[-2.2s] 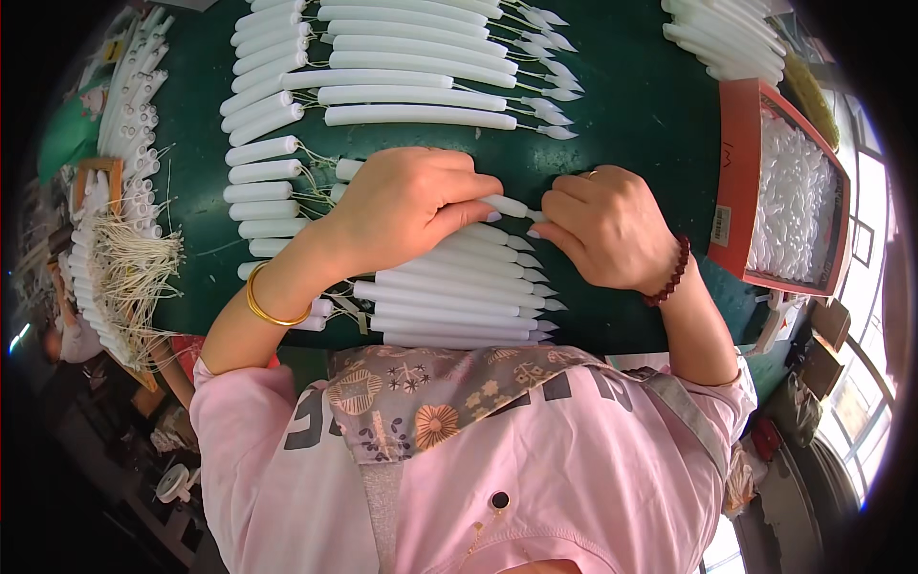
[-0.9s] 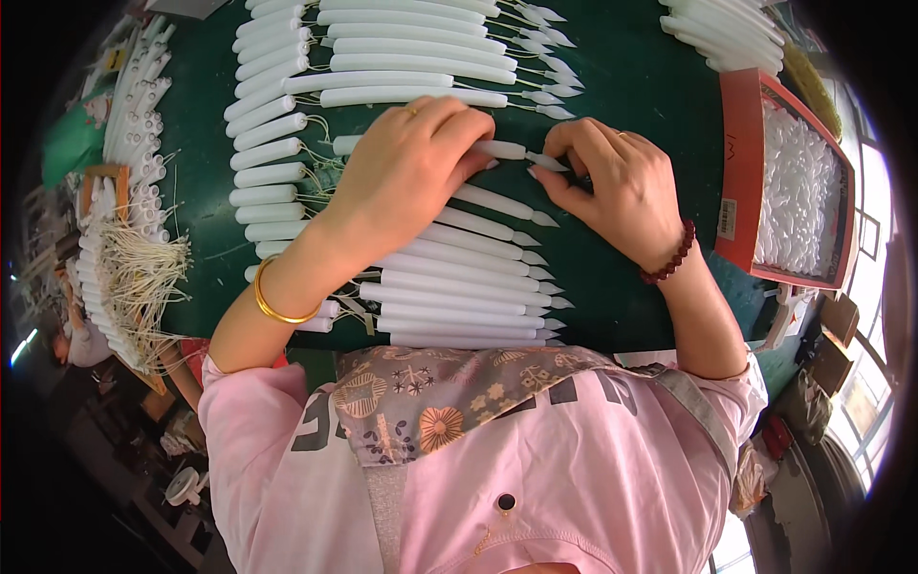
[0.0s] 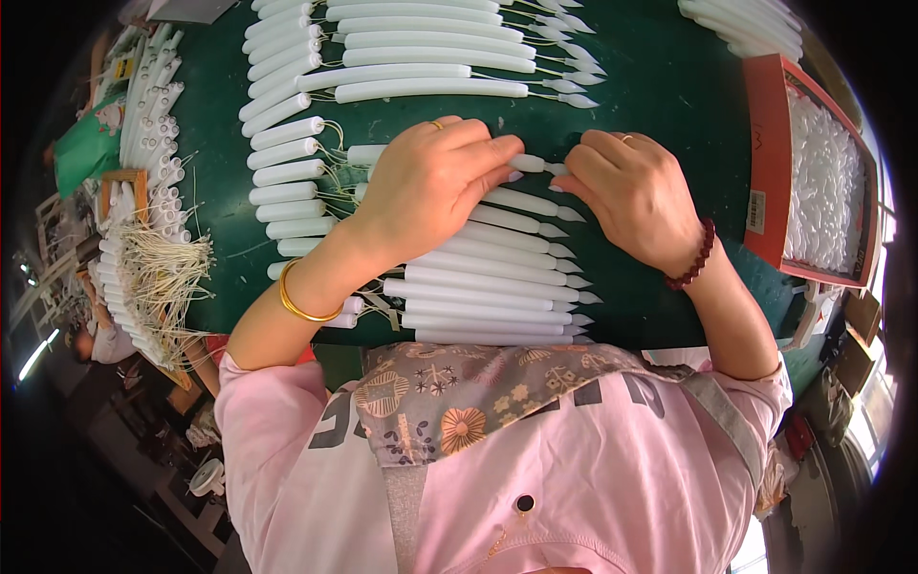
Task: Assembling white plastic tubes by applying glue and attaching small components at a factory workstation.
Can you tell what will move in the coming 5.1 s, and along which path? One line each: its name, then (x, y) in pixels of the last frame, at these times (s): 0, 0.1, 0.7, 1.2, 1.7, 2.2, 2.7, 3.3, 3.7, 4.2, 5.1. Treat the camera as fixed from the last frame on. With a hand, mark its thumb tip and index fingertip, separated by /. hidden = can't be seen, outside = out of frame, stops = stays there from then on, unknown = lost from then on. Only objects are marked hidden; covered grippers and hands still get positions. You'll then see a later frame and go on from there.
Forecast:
white LED taper candle: (448, 155) (449, 156) (445, 156) (461, 169) stops
white LED taper candle: (433, 88) (433, 88) (433, 88) (442, 106) (438, 138) (438, 145) (450, 148) stops
white LED taper candle: (383, 72) (383, 72) (383, 72) (383, 72) (383, 72) (383, 72) (389, 76) (438, 111) (438, 118) (440, 132) (440, 132)
white LED taper candle: (440, 56) (440, 56) (440, 56) (440, 56) (440, 56) (440, 56) (440, 56) (440, 56) (440, 56) (441, 51) (450, 104)
left hand: (508, 175)/(512, 153) (510, 177)/(516, 153) (505, 172)/(515, 150) (504, 119)/(505, 98) (500, 154)/(504, 128) (501, 162)/(506, 139) (474, 123)/(464, 104) (487, 129)/(492, 105) (483, 132)/(500, 109) (487, 79)/(488, 58) (513, 127)/(521, 105)
right hand: (560, 184)/(584, 174) (557, 183)/(581, 173) (555, 176)/(577, 159) (566, 134)/(585, 116) (550, 151)/(570, 139) (544, 169)/(572, 157) (553, 128)/(576, 108) (552, 133)/(571, 123) (542, 143)/(572, 134) (577, 105)/(597, 88) (555, 136)/(582, 123)

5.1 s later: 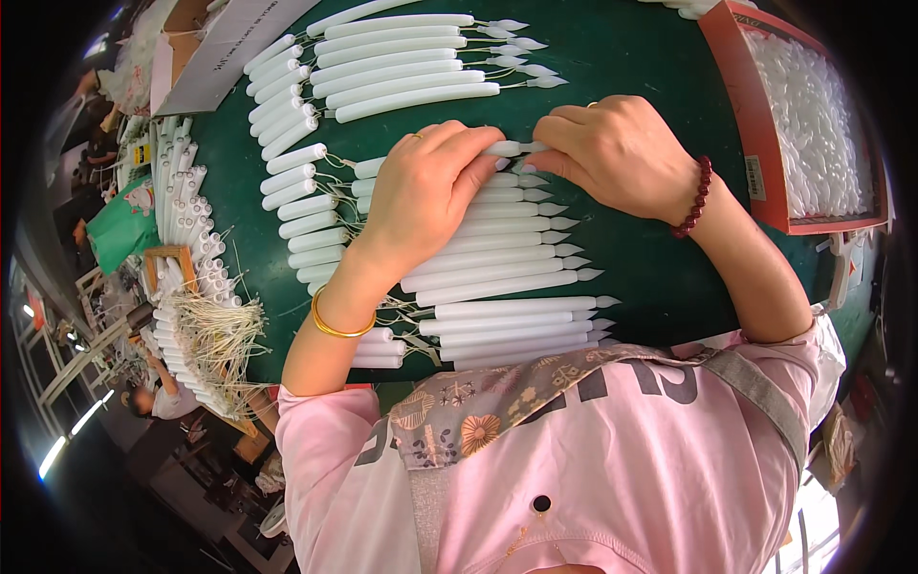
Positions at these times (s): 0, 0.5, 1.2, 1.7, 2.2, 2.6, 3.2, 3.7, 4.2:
white LED taper candle: (416, 96) (416, 96) (416, 96) (420, 111) (427, 134) (429, 134) (425, 139) (435, 143) (435, 143)
white LED taper candle: (404, 83) (404, 83) (404, 83) (404, 83) (404, 83) (404, 83) (404, 83) (396, 76) (415, 116)
left hand: (495, 163)/(496, 140) (496, 169)/(505, 147) (497, 167)/(493, 147) (475, 111)/(465, 98) (482, 139)/(479, 120) (481, 138)/(479, 119) (481, 139)/(485, 123) (445, 87)/(432, 70) (473, 117)/(466, 100)
right hand: (535, 161)/(556, 141) (540, 172)/(567, 155) (540, 171)/(561, 143) (551, 90)/(562, 71) (532, 127)/(541, 109) (529, 131)/(549, 118) (518, 135)/(536, 120) (534, 84)/(547, 63) (531, 109)/(546, 100)

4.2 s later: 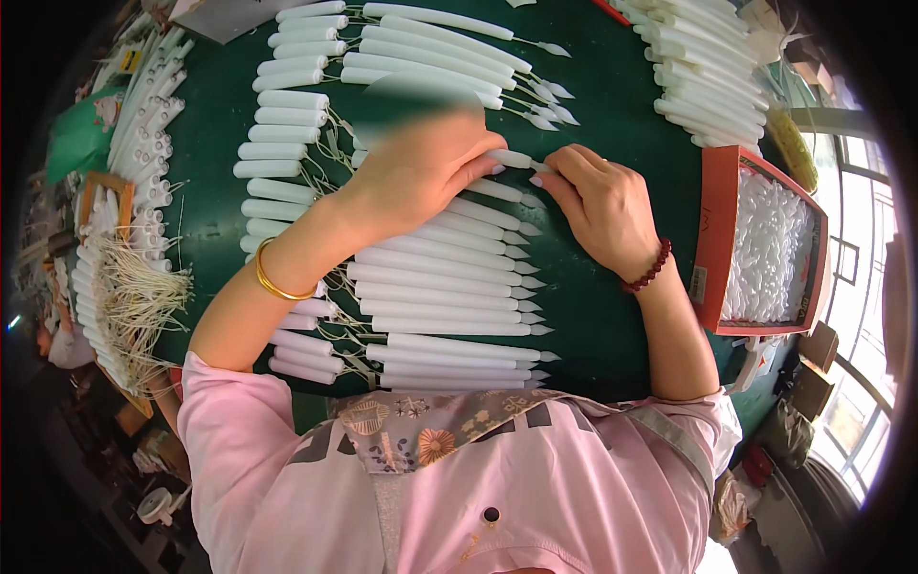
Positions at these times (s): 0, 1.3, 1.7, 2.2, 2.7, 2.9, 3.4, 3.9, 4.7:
white LED taper candle: (445, 145) (465, 161) stops
white LED taper candle: hidden (447, 114) (443, 124) (436, 133) (439, 144) stops
white LED taper candle: (425, 71) (425, 71) (425, 71) (425, 71) (429, 61) (428, 72) (447, 112) stops
left hand: (493, 167)/(493, 149) (495, 135)/(497, 116) (491, 148)/(499, 130) (484, 159)/(493, 143) (483, 101)/(482, 89) (473, 100)/(471, 79) (497, 134)/(511, 116) (484, 138)/(503, 121) (490, 139)/(493, 124)
right hand: (544, 179)/(559, 175) (536, 151)/(553, 137) (522, 162)/(547, 157) (515, 174)/(540, 166) (533, 141)/(548, 132) (540, 134)/(542, 115) (538, 154)/(556, 139) (532, 164)/(537, 135) (536, 152)/(553, 148)

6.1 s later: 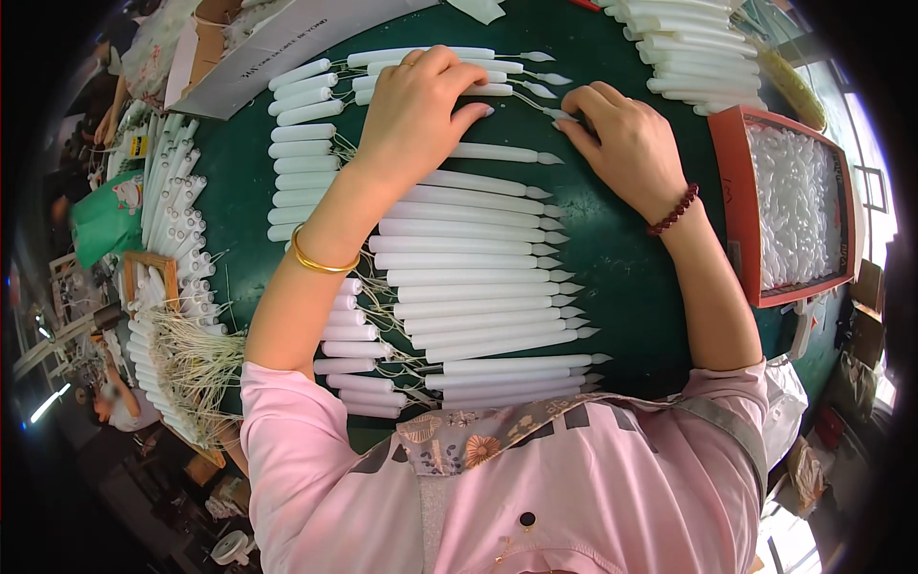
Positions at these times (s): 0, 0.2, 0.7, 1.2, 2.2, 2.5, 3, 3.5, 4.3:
white LED taper candle: (435, 90) (430, 98) (452, 125) (452, 130) (440, 142) (458, 150) stops
white LED taper candle: (429, 77) (429, 77) (429, 77) (429, 77) (429, 77) (430, 80) (438, 114) (439, 123) (441, 127)
white LED taper candle: (445, 65) (445, 65) (445, 65) (445, 65) (445, 65) (445, 65) (445, 65) (445, 65) (446, 87)
left hand: (483, 105)/(477, 88) (482, 108)/(474, 88) (506, 135)/(503, 121) (505, 136)/(504, 123) (499, 141)/(494, 131) (480, 90)/(474, 73) (491, 126)/(489, 110) (491, 132)/(501, 115) (495, 97)/(492, 83)
right hand: (562, 120)/(575, 110) (550, 128)/(568, 119) (541, 132)/(557, 122) (542, 134)/(555, 130) (531, 152)/(550, 138) (547, 100)/(555, 84) (529, 128)/(542, 119) (519, 137)/(538, 127) (541, 97)/(554, 88)

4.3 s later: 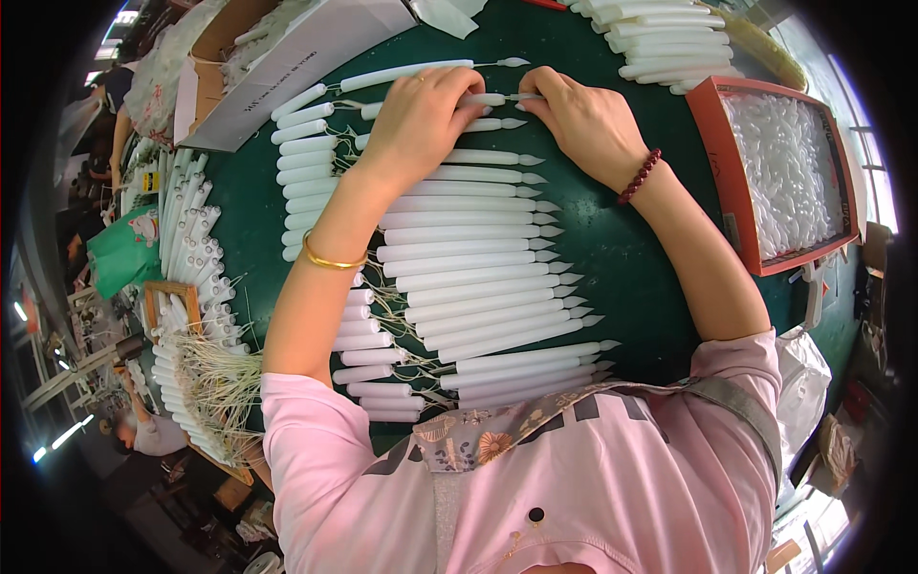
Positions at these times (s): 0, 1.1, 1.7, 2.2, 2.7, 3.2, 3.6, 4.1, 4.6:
white LED taper candle: (433, 102) (428, 121) (448, 124) stops
white LED taper candle: (406, 70) (406, 70) (422, 88) (419, 101) (418, 101) (421, 104) (418, 104) stops
left hand: (481, 105)/(476, 92) (476, 116)/(473, 103) (466, 89)/(474, 73) (468, 104)/(473, 89) (473, 103)/(478, 91) (471, 102)/(475, 87) (471, 100)/(474, 91) (473, 102)/(477, 95) (475, 100)/(478, 88)
right hand: (524, 100)/(536, 90) (505, 88)/(524, 78) (509, 85)/(517, 78) (504, 100)/(519, 101) (474, 90)/(490, 87) (476, 114)/(500, 76) (501, 109)/(525, 105) (504, 100)/(518, 95) (498, 99)/(513, 86)

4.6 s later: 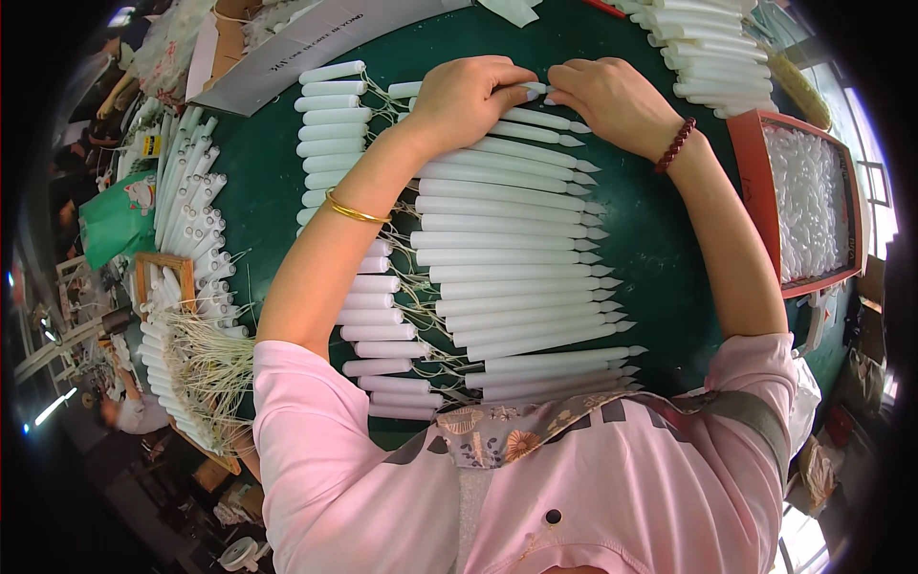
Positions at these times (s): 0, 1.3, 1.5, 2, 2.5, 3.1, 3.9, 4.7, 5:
bunch of wired white LED candles: (549, 359) (565, 296) (571, 303) (573, 275) (570, 279) (537, 306) (735, 87) (397, 318) (395, 322)
left hand: (527, 92)/(530, 80) (445, 385)/(421, 335) (464, 385)/(437, 336) (575, 319)/(578, 245) (574, 328)/(598, 270) (541, 410)/(513, 376) unknown
right hand: (551, 95)/(567, 85) (534, 363)/(488, 331) (553, 346)/(511, 306) (677, 223)/(661, 208) (680, 227)/(667, 213) (648, 284)/(664, 163) (597, 339)/(602, 276) (545, 371)/(479, 301) (556, 352)/(515, 308)

